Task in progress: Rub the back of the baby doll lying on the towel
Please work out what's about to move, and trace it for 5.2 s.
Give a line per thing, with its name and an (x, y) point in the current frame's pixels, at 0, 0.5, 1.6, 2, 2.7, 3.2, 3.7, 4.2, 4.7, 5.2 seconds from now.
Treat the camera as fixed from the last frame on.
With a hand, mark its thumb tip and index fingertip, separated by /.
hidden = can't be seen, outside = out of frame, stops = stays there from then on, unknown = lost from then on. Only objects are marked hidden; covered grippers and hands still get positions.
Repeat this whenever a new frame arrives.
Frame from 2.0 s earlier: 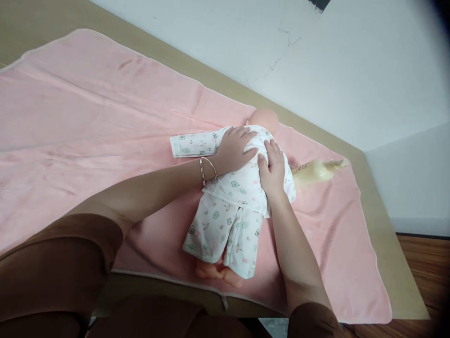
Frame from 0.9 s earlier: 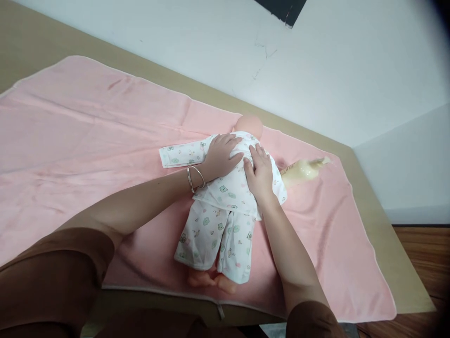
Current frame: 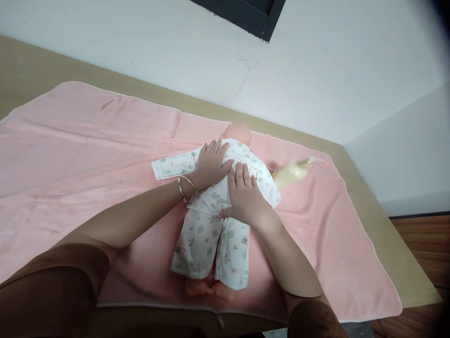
left hand: (230, 160)/(227, 145) (229, 160)/(227, 145) (227, 156)/(228, 146) (243, 168)/(244, 154) (284, 158)/(299, 171) (248, 151)/(291, 171) (280, 172)/(310, 179) (222, 131)/(227, 137) (224, 149)/(230, 152) (224, 154)/(232, 153)
right hand: (220, 215)/(231, 169) (220, 212)/(229, 169) (224, 175)/(234, 155) (274, 179)/(281, 153) (300, 164)/(295, 159) (216, 226)/(240, 165) (236, 256)/(252, 186) (207, 189)/(208, 170) (218, 184)/(226, 164) (230, 173)/(235, 156)

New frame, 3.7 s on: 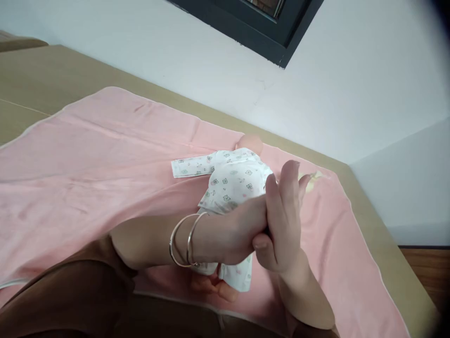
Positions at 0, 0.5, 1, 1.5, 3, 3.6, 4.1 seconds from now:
left hand: (294, 176)/(319, 185) (238, 140)/(242, 145) (238, 156)/(243, 159) (238, 161)/(244, 160) (242, 166)/(245, 158) stops
right hand: (255, 240)/(275, 181) (220, 190)/(222, 173) (229, 187)/(238, 169) (241, 178)/(247, 163) (244, 174)/(252, 158) (247, 174)/(253, 160) (249, 173)/(252, 165)

